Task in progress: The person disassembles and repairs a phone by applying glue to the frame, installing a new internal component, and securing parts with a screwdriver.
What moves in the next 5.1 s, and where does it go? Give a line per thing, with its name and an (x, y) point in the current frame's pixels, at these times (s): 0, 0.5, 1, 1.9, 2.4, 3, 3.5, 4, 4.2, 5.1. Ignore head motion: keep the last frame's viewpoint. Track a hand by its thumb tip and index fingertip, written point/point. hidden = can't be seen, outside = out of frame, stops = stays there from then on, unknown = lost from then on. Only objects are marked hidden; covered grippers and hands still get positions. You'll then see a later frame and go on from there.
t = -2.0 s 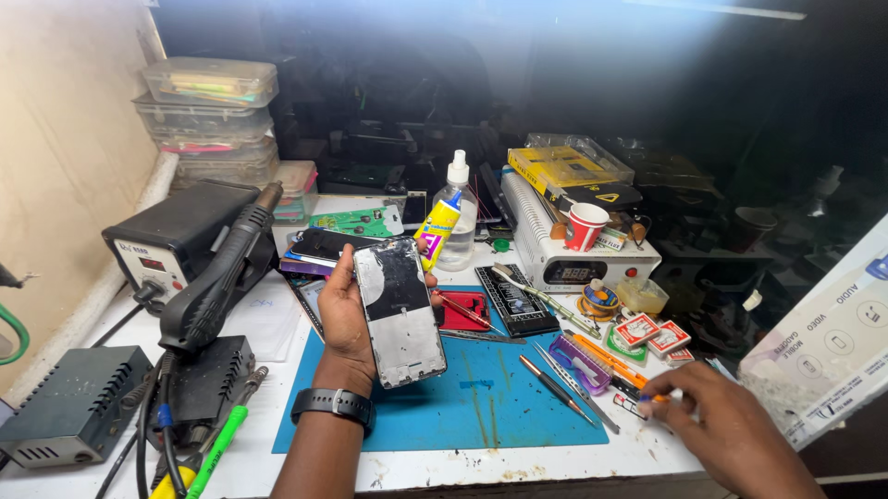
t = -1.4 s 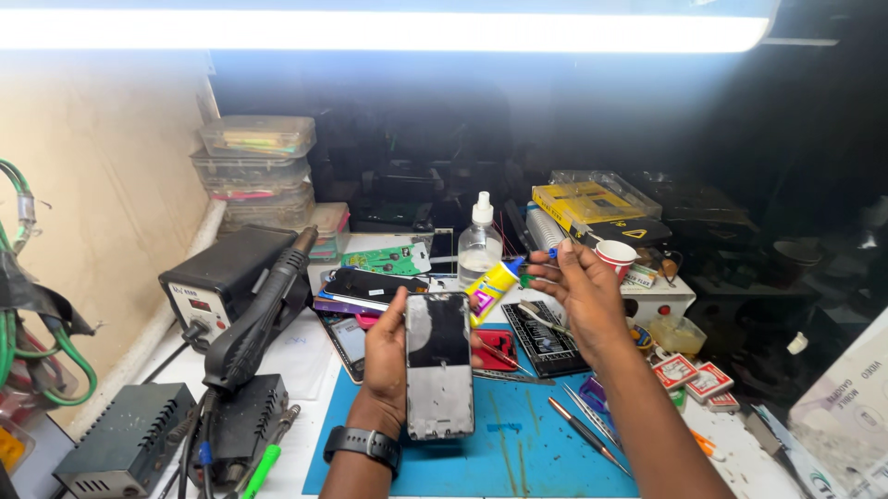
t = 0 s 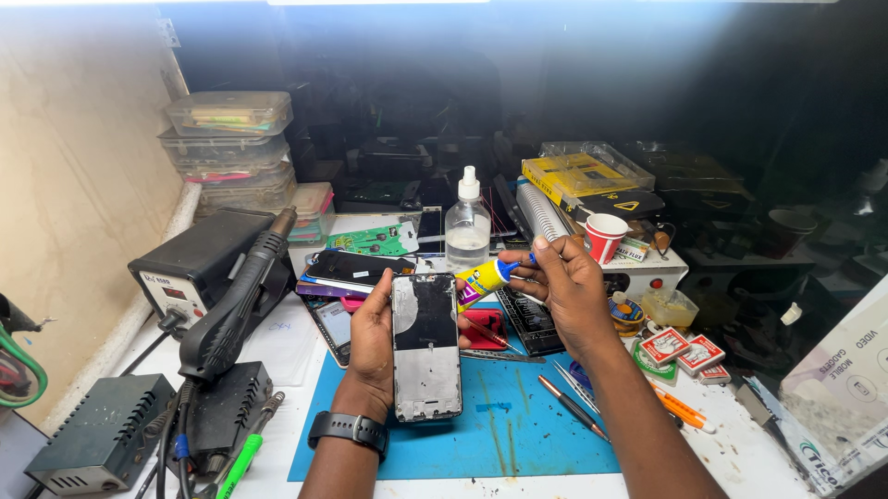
phone frame without screen: (426, 347) (427, 346) (425, 346) (425, 345) (427, 349) (378, 321) (363, 316) (354, 318) (355, 317) (327, 315)
yellow glue tube: (480, 280) (482, 279) (478, 281) (479, 286) (495, 283) (519, 295) (507, 300) stops
blue glue cap: (522, 262) (523, 262) (517, 263) hidden hidden (548, 293) (548, 302) (548, 311) (548, 311) hidden
replacement phone screen with flex cable: (355, 268) (355, 268) (355, 268) (355, 268) (355, 268) (355, 268) (355, 268) (355, 268) (355, 268) (319, 257)
left hand: (385, 271)/(454, 284) (386, 269)/(455, 281) (386, 269)/(455, 282) (386, 271)/(451, 284) (392, 271)/(457, 290) (306, 280)/(369, 259) (288, 289)/(347, 255) (279, 295)/(335, 256) (277, 293)/(335, 256) (241, 307)/(294, 261)
right hand: (541, 239)/(530, 258) (543, 238)/(533, 258) (535, 246)/(531, 258) (509, 271)/(512, 296) (535, 259)/(528, 283) (551, 284)/(552, 310) (519, 272)/(526, 279) (460, 335)/(462, 326) (465, 331)/(467, 326) (366, 296)/(374, 251)

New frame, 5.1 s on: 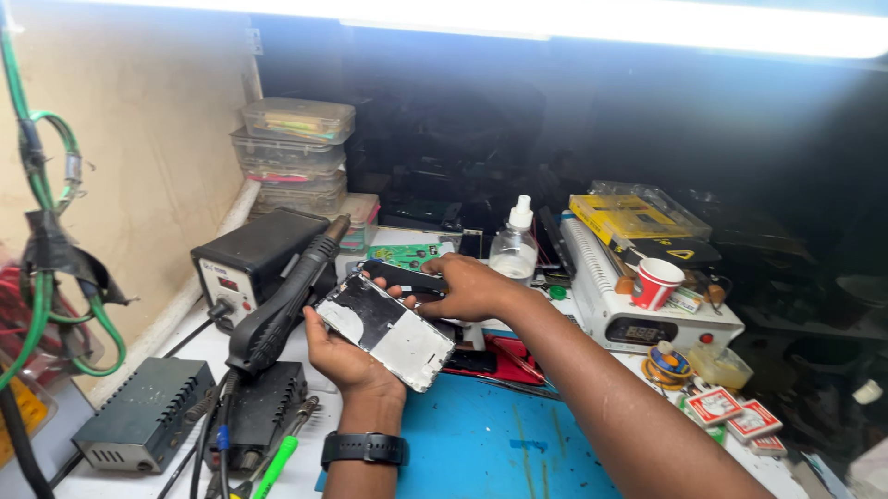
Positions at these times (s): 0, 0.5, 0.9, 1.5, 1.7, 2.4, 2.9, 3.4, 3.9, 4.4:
phone frame without screen: (384, 330) (385, 336) (394, 360) (446, 436) (453, 443) (471, 454) stops
replacement phone screen with flex cable: (402, 276) (391, 282) (453, 277) (730, 394) (770, 428) (784, 444) (761, 450) (706, 494) (703, 470) (614, 309)
left hand: (305, 312)/(359, 273) (310, 319)/(356, 277) (315, 340)/(365, 311) (359, 398)/(386, 372) (328, 369)/(408, 381) (416, 360)/(385, 434) (338, 490)/outside (413, 482)/(351, 497) (387, 417)/(393, 439) (388, 237)/(389, 309)
right hand: (419, 314)/(429, 270) (427, 325)/(430, 300) (471, 313)/(479, 297) (606, 364)/(604, 315) (618, 381)/(611, 310) (617, 399)/(610, 308) (605, 394)/(607, 312) (571, 398)/(569, 304) (566, 397)/(564, 305) (543, 341)/(551, 270)

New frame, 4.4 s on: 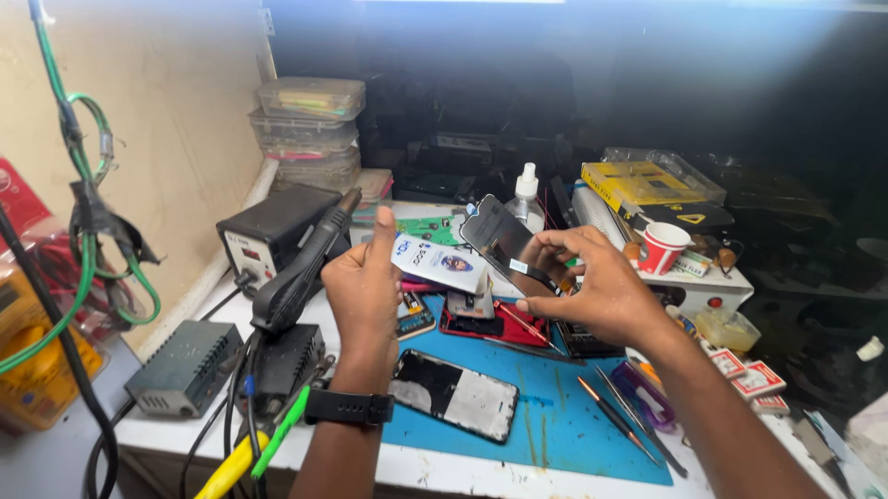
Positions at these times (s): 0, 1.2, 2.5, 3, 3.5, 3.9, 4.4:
replacement phone screen with flex cable: (511, 249) (507, 255) (460, 297) (490, 323) (493, 328) (493, 328) (457, 301)
left hand: (382, 219)/(386, 284) (399, 256)/(415, 283) (403, 254)/(479, 263) (470, 259)/(530, 302) (484, 262)/(533, 314) (479, 261)/(533, 311) (409, 253)/(479, 263)
right hand: (524, 311)/(532, 247) (499, 308)/(525, 254) (492, 287)/(501, 272) (517, 275)/(518, 258) (523, 272)/(525, 269) (521, 274)/(528, 272) (535, 265)/(523, 265)

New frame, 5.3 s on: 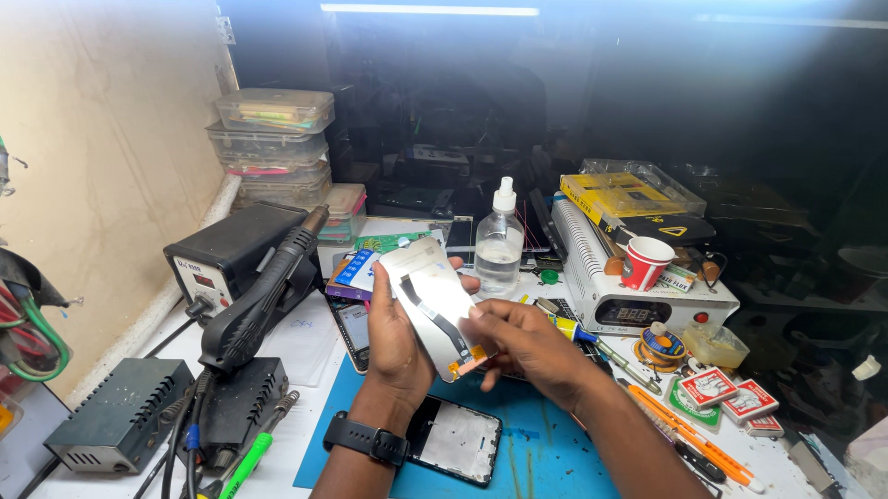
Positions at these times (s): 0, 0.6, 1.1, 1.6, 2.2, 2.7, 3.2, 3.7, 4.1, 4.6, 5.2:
phone frame without screen: (450, 438) (450, 438) (462, 453) (459, 456) (469, 457) (476, 451) (446, 405) (396, 296) (385, 291) (381, 288) (402, 292)
replacement phone screen with flex cable: (437, 308) (498, 287) (491, 298) (495, 293) (505, 288) (527, 272) (534, 266) (515, 268) (461, 304) stops
left hand: (371, 264)/(456, 257) (442, 371)/(383, 349) (447, 454)/(360, 405) (445, 462)/(355, 398) (359, 370)/(418, 362) (386, 406)/(460, 366) (362, 356)/(438, 336) (329, 257)/(386, 249) (326, 253)/(374, 244) (319, 250)/(361, 243) (355, 252)/(384, 243)
right hand: (472, 310)/(464, 333) (511, 294)/(494, 299) (505, 303)/(488, 308) (507, 301)/(492, 301) (517, 295)/(500, 296) (545, 279)/(518, 276) (577, 258)/(514, 253) (496, 309)/(523, 237) (459, 361)/(461, 278) (468, 364)/(464, 283) (466, 363)/(466, 282)

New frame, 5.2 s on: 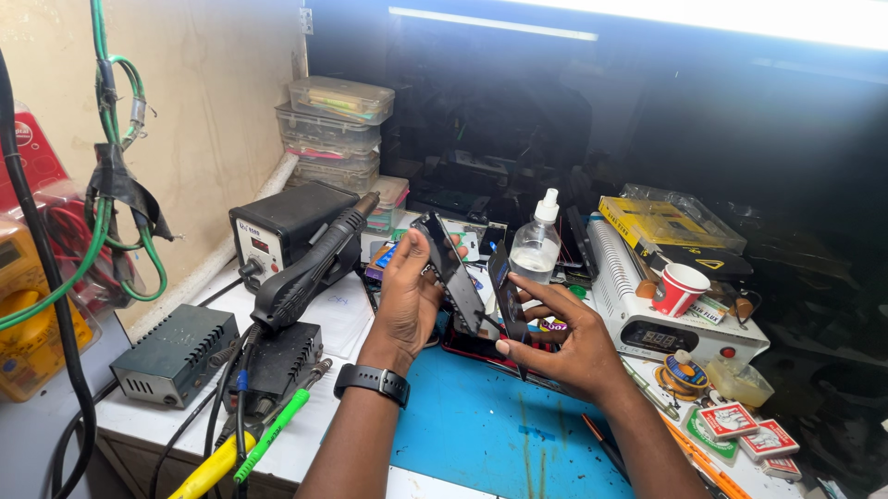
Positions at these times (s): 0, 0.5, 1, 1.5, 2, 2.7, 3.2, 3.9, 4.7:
phone frame without screen: (452, 274) (485, 294) (493, 302) (497, 305) (497, 305) (499, 305) (501, 307) (500, 306) (494, 300)
left hand: (414, 233)/(438, 230) (465, 251)/(486, 253) (478, 256)/(497, 266) (486, 262)/(504, 265) (481, 256)/(500, 264) (490, 264)/(501, 260) (497, 269)/(501, 257) (495, 268)/(500, 257) (481, 247)/(485, 253)
right hand: (501, 350)/(509, 276) (511, 338)/(516, 281) (507, 340)/(512, 286) (506, 343)/(510, 287) (506, 342)/(509, 284) (507, 341)/(510, 288) (505, 343)/(509, 288) (504, 341)/(507, 292) (508, 324)/(504, 294)

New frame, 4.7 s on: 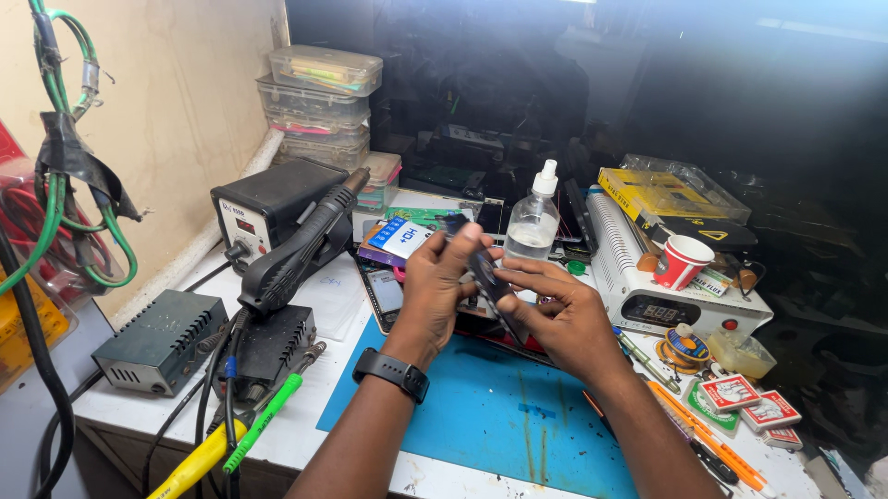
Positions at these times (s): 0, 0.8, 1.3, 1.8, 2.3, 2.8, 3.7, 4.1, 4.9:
phone frame without screen: (487, 281) (451, 270) (455, 270) (455, 272) (455, 273) (454, 273) (466, 294) (456, 280) (474, 281)
replacement phone screen with flex cable: (493, 277) (455, 259) (457, 260) (458, 262) (457, 266) (456, 266) (468, 292) (460, 273) (479, 278)
left hand: (472, 226)/(477, 233) (392, 216)/(455, 226) (394, 216)/(462, 226) (396, 215)/(466, 229) (405, 215)/(475, 233) (409, 217)/(476, 237) (438, 217)/(506, 242) (407, 219)/(445, 244) (444, 227)/(449, 257)
right hand: (502, 306)/(497, 275) (502, 311)/(494, 281) (498, 313)/(497, 282) (493, 322)/(494, 288) (488, 327)/(489, 294) (487, 331)/(492, 301) (480, 364)/(514, 252) (467, 339)/(477, 278) (481, 312)/(487, 273)

